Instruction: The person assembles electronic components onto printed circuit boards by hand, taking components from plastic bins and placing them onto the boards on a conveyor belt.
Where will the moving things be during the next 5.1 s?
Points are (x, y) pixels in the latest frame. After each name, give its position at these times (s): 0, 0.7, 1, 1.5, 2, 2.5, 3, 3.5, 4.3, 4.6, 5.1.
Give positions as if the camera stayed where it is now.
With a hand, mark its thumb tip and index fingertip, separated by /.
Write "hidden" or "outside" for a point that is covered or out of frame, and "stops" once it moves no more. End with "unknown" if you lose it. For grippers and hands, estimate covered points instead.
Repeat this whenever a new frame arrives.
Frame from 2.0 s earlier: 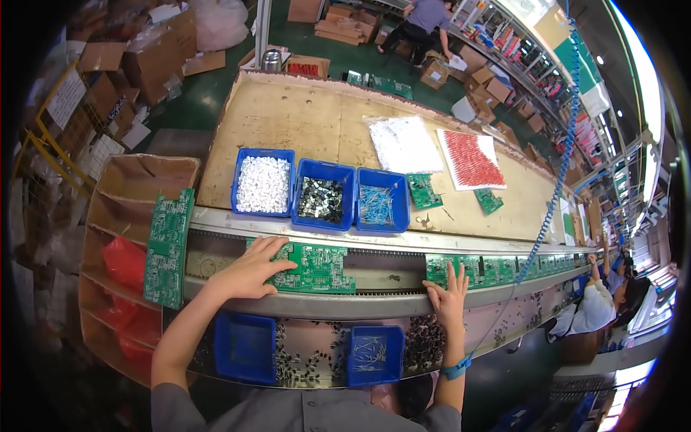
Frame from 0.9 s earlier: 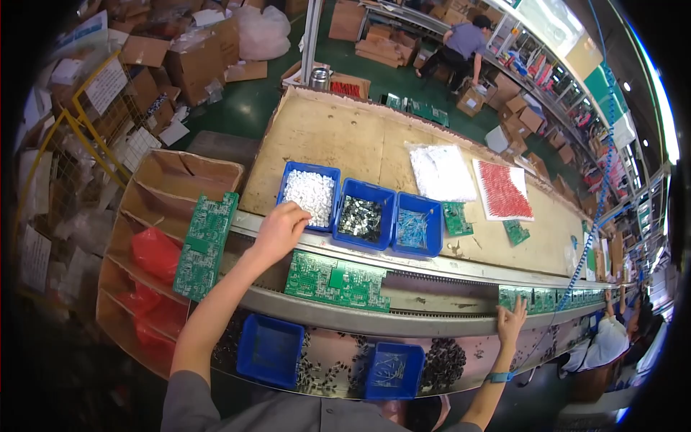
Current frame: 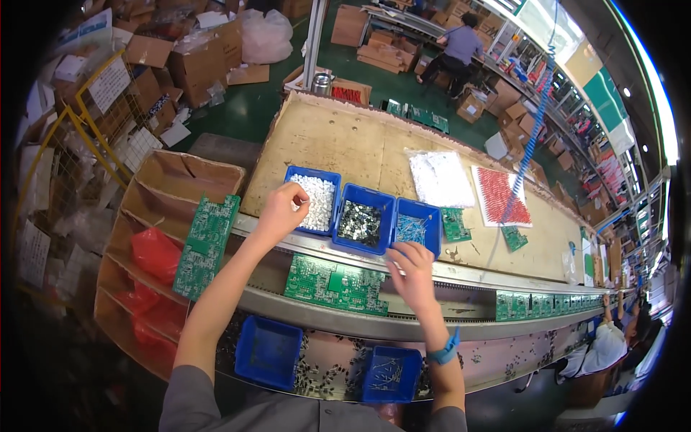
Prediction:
left hand: (305, 206)/(303, 203) (293, 259)/(296, 255) (292, 261)/(295, 259) (293, 261)/(295, 258) (294, 265)/(296, 263) (316, 247)/(318, 242) (356, 227)/(361, 225) (368, 235)/(368, 234) (322, 244)/(323, 240) (298, 266)/(299, 262) (295, 266)/(295, 261)
right hand: (388, 263)/(389, 252) (330, 213)/(331, 210) (332, 211)/(330, 205) (377, 244)/(373, 234) (361, 272)/(357, 268) (351, 276)/(346, 273) (349, 282)/(344, 277) (354, 286)/(349, 280) (367, 239)/(367, 237) (363, 229)/(363, 231) (362, 237)/(361, 235)

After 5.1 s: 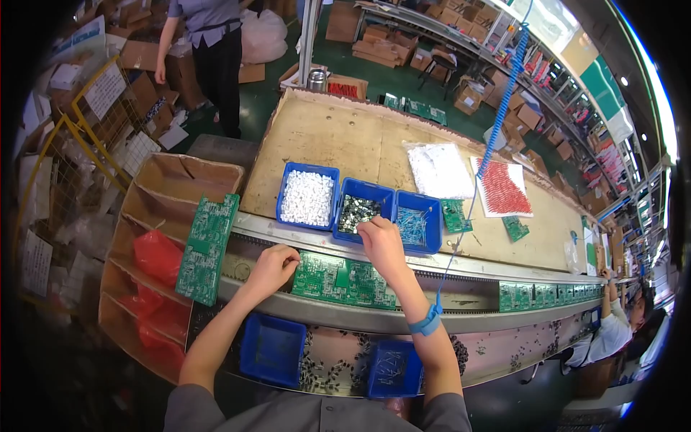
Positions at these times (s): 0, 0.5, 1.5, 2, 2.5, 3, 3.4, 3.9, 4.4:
left hand: (296, 262)/(296, 258) (295, 262)/(296, 259) (298, 262)/(299, 259) (297, 261)/(298, 260) (300, 266)/(301, 260) (334, 323)/(334, 294) (335, 324)/(334, 294) (336, 323)/(336, 294) (340, 320)/(340, 292)
right hand: (363, 232)/(361, 229) (365, 277)/(363, 274) (363, 286)/(362, 280) (363, 286)/(361, 281) (362, 280)/(360, 274) (360, 275)/(358, 271) stops

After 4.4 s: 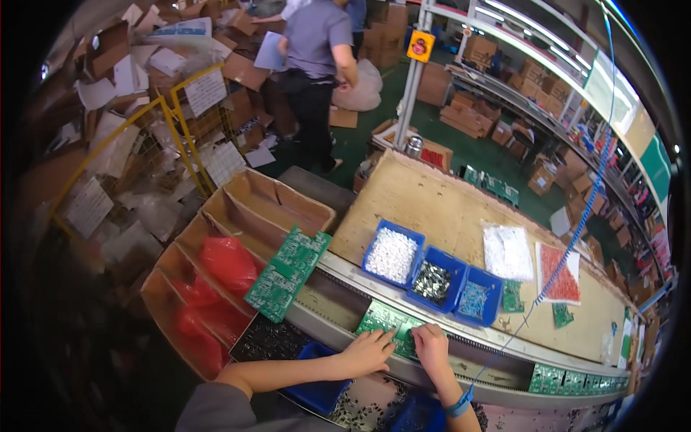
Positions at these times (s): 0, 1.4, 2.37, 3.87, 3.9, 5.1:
left hand: (383, 368)/(392, 344) (387, 365)/(393, 342) (398, 346)/(403, 340) (373, 302)/(373, 298) stops
right hand: (414, 332)/(414, 332) (481, 297)/(482, 296) (433, 354)/(437, 350) (427, 349)/(428, 344) (428, 349)/(429, 344) (445, 342)/(444, 335)

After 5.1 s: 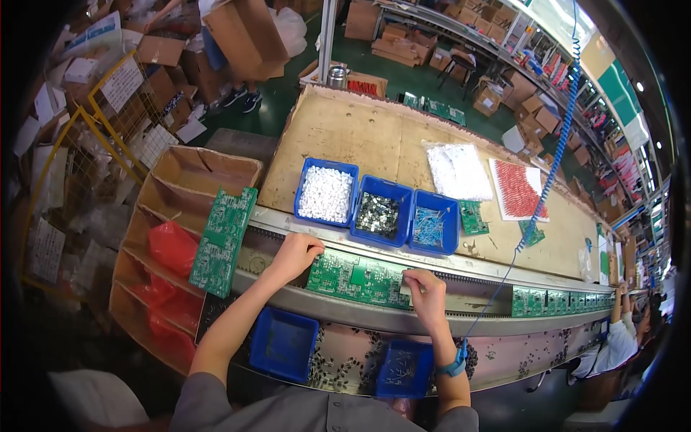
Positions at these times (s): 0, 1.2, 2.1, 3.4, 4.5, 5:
left hand: (321, 249)/(320, 246) (355, 350)/(363, 340) (342, 364)/(342, 361) (321, 267)/(325, 262) (325, 267)/(333, 262) (343, 352)/(345, 349)
right hand: (408, 278)/(406, 271) (378, 262)/(378, 257) (375, 266)/(372, 264) (352, 355)/(353, 354) (355, 351)/(351, 346) (387, 282)/(384, 278)

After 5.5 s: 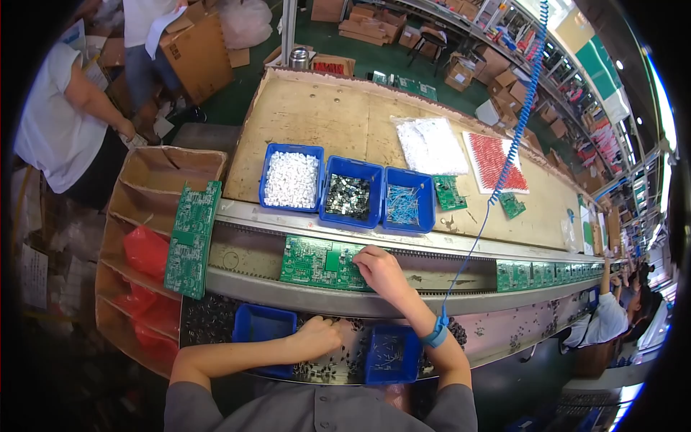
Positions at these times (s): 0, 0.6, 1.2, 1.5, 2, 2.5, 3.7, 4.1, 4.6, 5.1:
left hand: (326, 342)/(328, 339) (327, 344)/(330, 340) (324, 324)/(329, 319) (304, 277)/(308, 273) (300, 258)/(305, 253) (299, 257)/(306, 248) (329, 352)/(335, 349) (330, 349)/(333, 347) (332, 352)/(339, 347) (321, 325)/(328, 322)
right hand: (360, 263)/(356, 261) (358, 267)/(356, 262) (354, 278)/(353, 269) (340, 339)/(337, 334) (337, 341)/(334, 336) (338, 342)/(333, 337) (359, 265)/(353, 262) (358, 267)/(353, 263) (358, 267)/(358, 260) (347, 343)/(345, 337)

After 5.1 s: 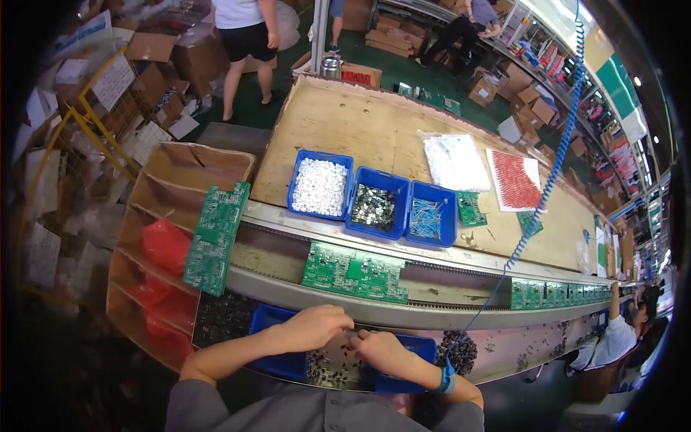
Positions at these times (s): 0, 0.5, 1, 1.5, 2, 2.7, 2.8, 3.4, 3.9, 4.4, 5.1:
left hand: (337, 331)/(344, 328) (325, 277)/(326, 273) (324, 266)/(326, 262) (311, 264)/(312, 257) (315, 261)/(316, 257) (316, 260)/(317, 257) (317, 260)/(318, 257) (316, 263)/(317, 262) (336, 348)/(342, 342) (348, 349)/(351, 345) (355, 359)/(354, 355)
right hand: (360, 350)/(358, 344) (359, 346)/(351, 340) (362, 339)/(354, 331) (353, 344)/(348, 341) (353, 346)/(349, 342) (357, 309)/(351, 303) (357, 294)/(353, 288) (333, 260)/(329, 256) stops

